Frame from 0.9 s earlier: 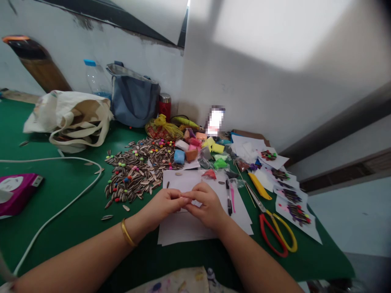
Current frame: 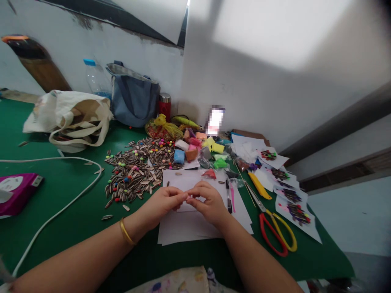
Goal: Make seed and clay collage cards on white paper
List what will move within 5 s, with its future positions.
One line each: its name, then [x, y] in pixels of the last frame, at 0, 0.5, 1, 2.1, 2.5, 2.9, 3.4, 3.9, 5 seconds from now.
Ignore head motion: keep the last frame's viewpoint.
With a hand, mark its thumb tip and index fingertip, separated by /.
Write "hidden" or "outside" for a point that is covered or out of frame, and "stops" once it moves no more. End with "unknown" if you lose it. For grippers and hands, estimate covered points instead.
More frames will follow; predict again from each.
left hand: [190, 195]/[184, 206] [188, 194]/[190, 190] [184, 205]/[186, 204] [183, 210]/[187, 206] [181, 207]/[185, 207] [183, 208]/[191, 202] stops
right hand: [187, 199]/[185, 194] [191, 190]/[192, 191] [191, 198]/[187, 195] [193, 195]/[191, 197] [192, 197]/[191, 198] [192, 196]/[189, 198] [202, 196]/[194, 194] [201, 202]/[192, 199] [198, 203]/[190, 197]

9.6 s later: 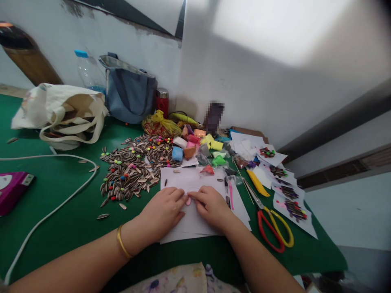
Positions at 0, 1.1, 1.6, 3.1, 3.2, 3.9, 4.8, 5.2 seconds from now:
left hand: [183, 212]/[189, 201] [183, 211]/[188, 201] [191, 212]/[186, 202] [187, 198]/[185, 200] [187, 198]/[185, 200] [187, 199]/[185, 199] stops
right hand: [198, 201]/[187, 194] [199, 205]/[187, 201] [200, 202]/[190, 197] [201, 203]/[188, 198] [201, 203]/[188, 197] [201, 204]/[189, 202] [200, 206]/[186, 197] [200, 206]/[186, 197]

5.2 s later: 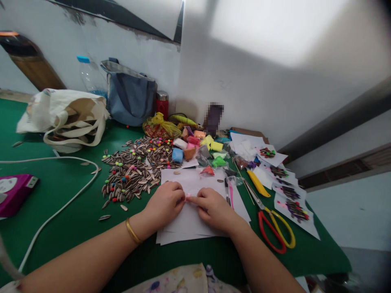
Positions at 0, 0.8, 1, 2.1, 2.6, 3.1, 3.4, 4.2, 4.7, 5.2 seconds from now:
left hand: [184, 199]/[184, 202] [185, 198]/[185, 201] [185, 199]/[185, 201] [182, 200]/[184, 202] [183, 199]/[185, 202] [182, 200]/[184, 202] [182, 200]/[183, 203] [178, 195]/[180, 197] [182, 192]/[185, 193] [184, 200]/[183, 201]
right hand: [200, 207]/[186, 198] [201, 208]/[186, 199] [200, 208]/[186, 199] [199, 208]/[186, 201] [200, 209]/[186, 201] [198, 209]/[185, 202] [198, 209]/[186, 202] [197, 208]/[185, 202] [194, 209]/[186, 203] [192, 207]/[184, 203]

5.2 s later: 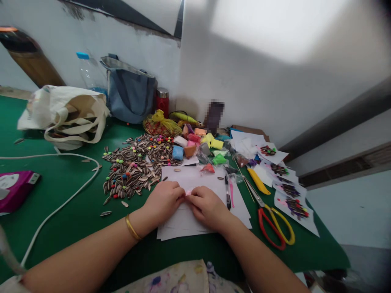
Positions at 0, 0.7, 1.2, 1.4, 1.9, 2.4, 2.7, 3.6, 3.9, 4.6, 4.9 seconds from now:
right hand: [192, 204]/[184, 199] [196, 197]/[188, 192] [195, 198]/[186, 192] [194, 199]/[186, 194] [196, 199]/[187, 194] [196, 197]/[187, 192] [195, 200]/[187, 196] stops

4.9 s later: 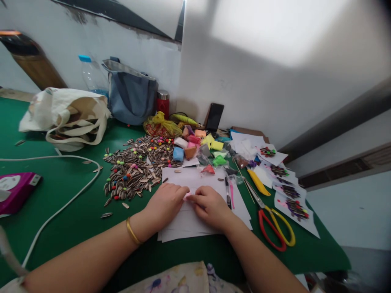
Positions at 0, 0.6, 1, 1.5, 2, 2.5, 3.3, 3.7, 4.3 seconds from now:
left hand: [184, 198]/[187, 196] [182, 190]/[186, 190] [181, 184]/[183, 178] [172, 173]/[172, 175] [175, 176]/[175, 179] [179, 188]/[184, 182] [178, 185]/[181, 174] [177, 181]/[182, 172] [180, 180]/[183, 177]
right hand: [195, 203]/[186, 198] [194, 203]/[186, 198] [198, 200]/[188, 195] [203, 194]/[195, 190] unknown

